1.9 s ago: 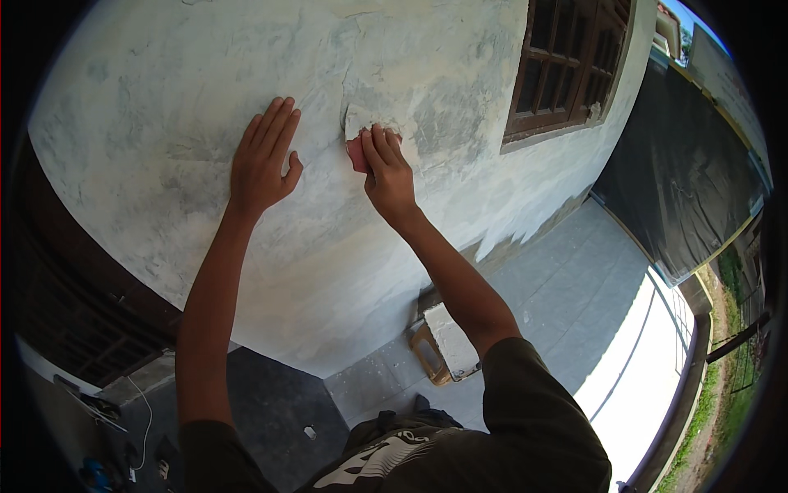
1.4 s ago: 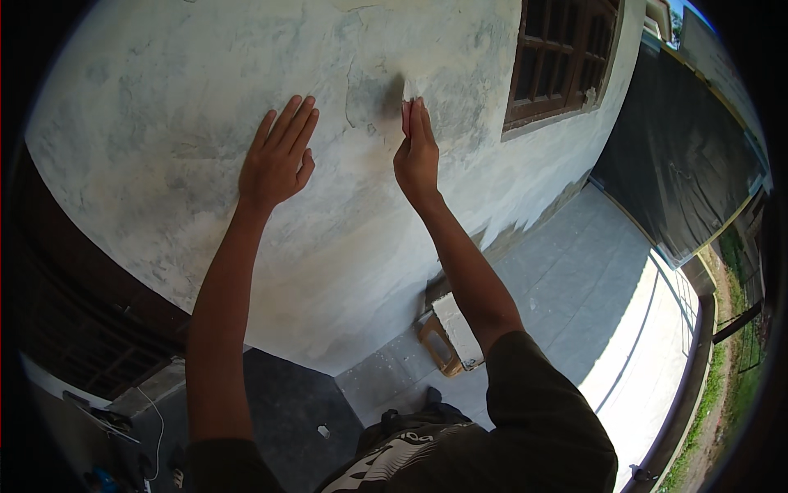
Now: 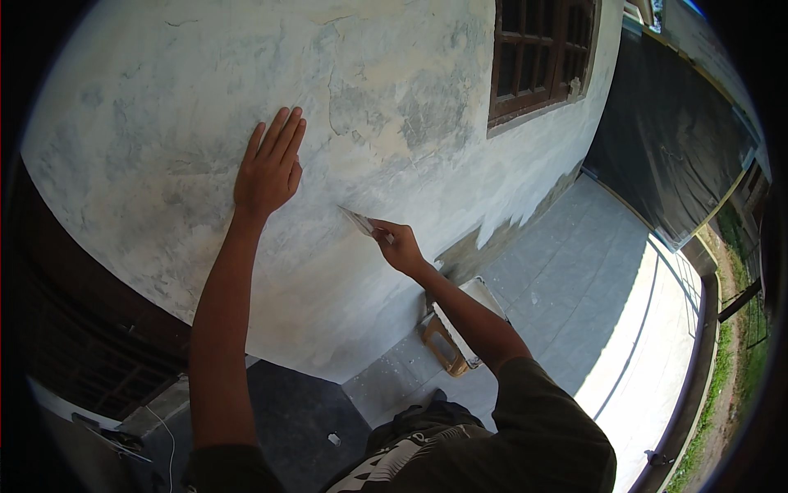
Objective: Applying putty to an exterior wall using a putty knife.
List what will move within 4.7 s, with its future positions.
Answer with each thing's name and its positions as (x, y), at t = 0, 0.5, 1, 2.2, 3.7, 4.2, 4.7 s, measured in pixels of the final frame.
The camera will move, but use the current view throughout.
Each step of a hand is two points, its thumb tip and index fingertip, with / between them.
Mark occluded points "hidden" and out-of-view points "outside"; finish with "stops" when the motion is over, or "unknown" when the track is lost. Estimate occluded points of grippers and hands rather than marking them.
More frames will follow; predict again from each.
putty knife with red grip: (362, 223) (331, 250) (387, 82) (321, 255) (320, 207) (389, 229) (355, 148)
right hand: (377, 230)/(364, 214) (347, 264)/(327, 244) (406, 102)/(397, 77) (348, 271)/(331, 250) (334, 233)/(326, 201) (397, 243)/(396, 228) (367, 173)/(361, 144)

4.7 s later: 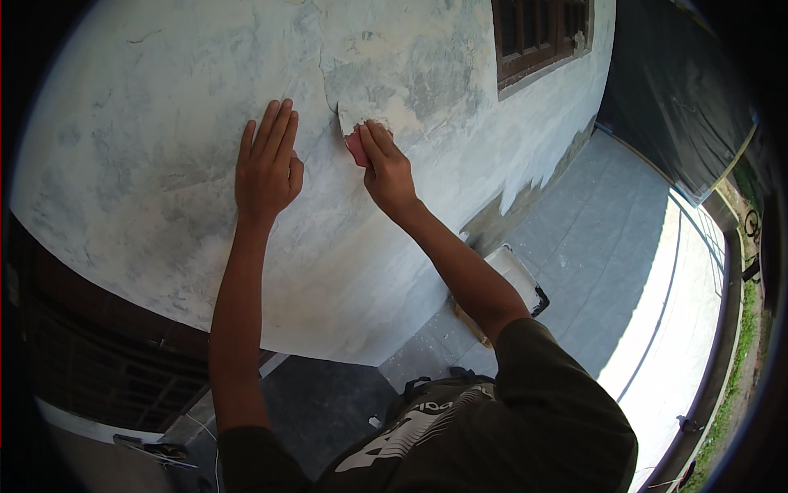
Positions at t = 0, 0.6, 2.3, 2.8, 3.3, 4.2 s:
putty knife with red grip: (356, 131) (352, 130) (329, 210) (405, 165) (351, 144) (353, 253)
left hand: (282, 152)/(293, 112) (285, 153)/(296, 114) (296, 151)/(303, 113) stops
right hand: (373, 154)/(361, 125) (360, 158)/(358, 121) (349, 222)/(337, 193) (411, 183)/(409, 165) (361, 174)/(354, 146) (372, 264)/(359, 245)

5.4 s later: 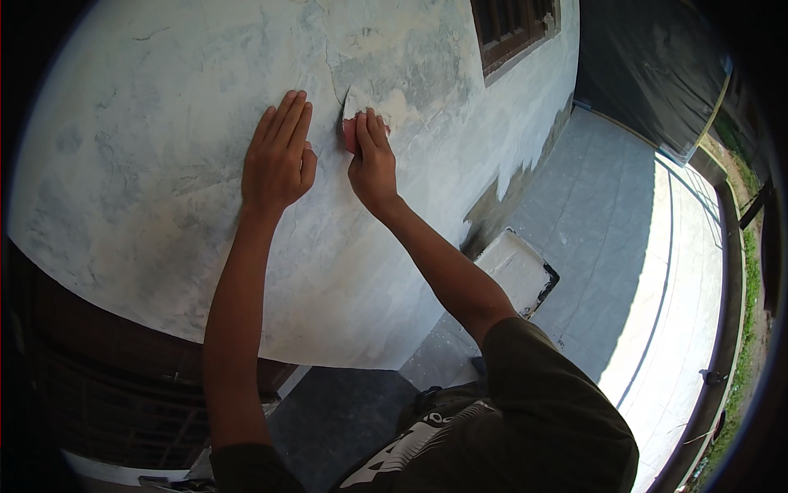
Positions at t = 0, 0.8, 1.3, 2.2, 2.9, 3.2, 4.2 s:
putty knife with red grip: (356, 118) (391, 146) (352, 160) (366, 272) (338, 189) (375, 163) (344, 106)
left hand: (296, 145)/(301, 107) (299, 150)/(302, 114) (295, 154)/(300, 116) (288, 151)/(295, 115) (287, 152)/(292, 116) (291, 151)/(298, 115) (281, 166)/(285, 124)
right hand: (362, 151)/(358, 119) (396, 160)/(396, 145) (365, 179)/(355, 159) (387, 280)/(372, 267) (352, 210)/(338, 189) (384, 183)/(381, 162) (356, 125)/(350, 107)

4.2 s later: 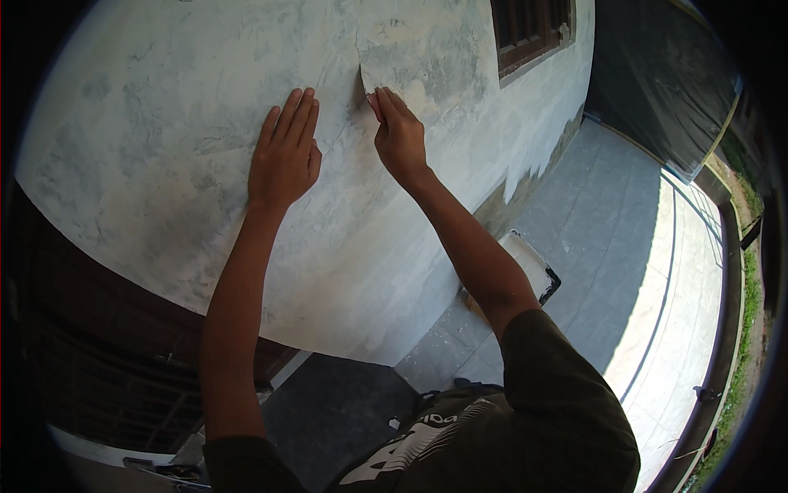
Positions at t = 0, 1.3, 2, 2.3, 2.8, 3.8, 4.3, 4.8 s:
putty knife with red grip: (372, 90) (381, 196) (353, 197) (369, 111) (388, 235) (406, 97) (372, 251) (425, 88)
right hand: (382, 110)/(378, 91) (394, 207)/(392, 192) (375, 205)/(365, 190) (368, 143)/(366, 113) (396, 245)/(389, 231) (405, 125)/(405, 103) (386, 260)/(373, 245) (427, 105)/(423, 90)

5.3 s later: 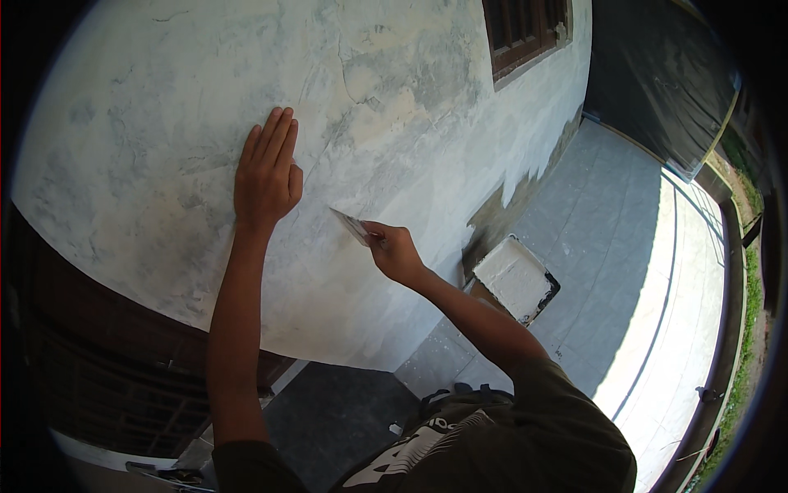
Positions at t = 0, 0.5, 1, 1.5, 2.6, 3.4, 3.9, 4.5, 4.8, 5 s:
putty knife with red grip: (353, 226) (342, 170) (394, 112) (341, 195) (393, 127) (371, 188) (320, 258) (390, 152) (342, 109) (324, 158)
left hand: (283, 158)/(293, 120) (283, 158)/(293, 120) (287, 158)/(294, 122) (287, 160)/(293, 123) (288, 158)/(295, 122) (277, 176)/(285, 139) (270, 180)/(275, 143) stops
right hand: (370, 229)/(365, 214) (344, 193)/(339, 168) (404, 135)/(397, 113) (361, 212)/(349, 197) (399, 144)/(396, 127) (382, 197)/(378, 183) (335, 263)/(329, 247) (394, 163)/(395, 144) (337, 132)/(338, 106) (322, 185)/(320, 157)

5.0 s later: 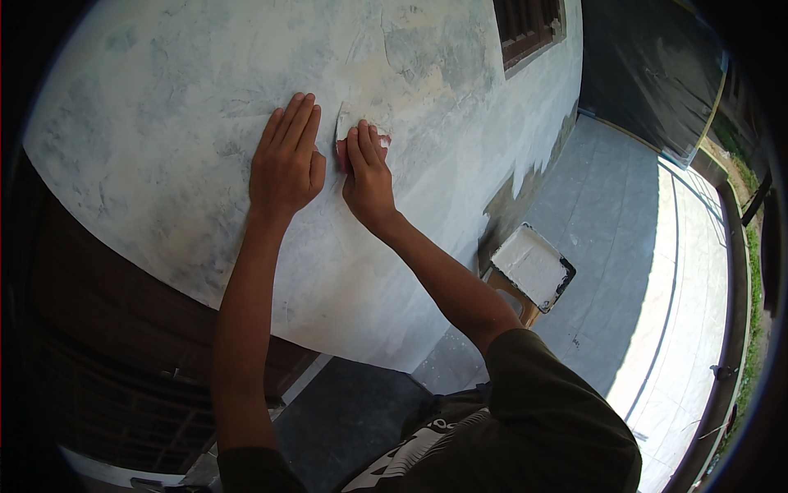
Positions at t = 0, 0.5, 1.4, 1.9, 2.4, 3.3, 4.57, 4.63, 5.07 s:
putty knife with red grip: (356, 131) (418, 96) (403, 126) (355, 186) (369, 96) (382, 59) (376, 230) (399, 171) (358, 152)
right hand: (352, 158)/(353, 128) (419, 119)/(415, 96) (413, 142)/(410, 124) (363, 205)/(352, 184) (372, 115)/(370, 100) (395, 84)/(388, 66) (392, 232)/(378, 216) (416, 184)/(404, 166) (363, 173)/(359, 150)

